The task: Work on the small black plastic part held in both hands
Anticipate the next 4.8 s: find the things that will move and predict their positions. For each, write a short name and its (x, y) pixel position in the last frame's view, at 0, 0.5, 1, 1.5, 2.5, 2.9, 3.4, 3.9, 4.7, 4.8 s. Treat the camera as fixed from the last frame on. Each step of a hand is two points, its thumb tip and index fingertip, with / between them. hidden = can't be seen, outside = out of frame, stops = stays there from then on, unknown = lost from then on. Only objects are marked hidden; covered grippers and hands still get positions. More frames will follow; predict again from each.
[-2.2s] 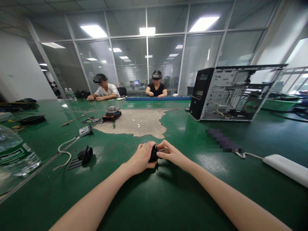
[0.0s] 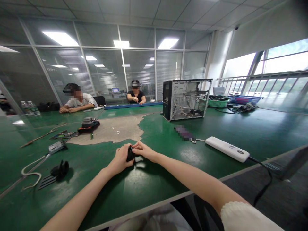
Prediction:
right hand: (133, 151)/(135, 148) (135, 154)/(136, 150) (134, 154)/(135, 150) (134, 153)/(136, 150) (134, 154)/(135, 149) (134, 156)/(136, 150) (135, 155)/(135, 150) (134, 155)/(135, 150) (134, 155)/(135, 149) (135, 158)/(135, 150)

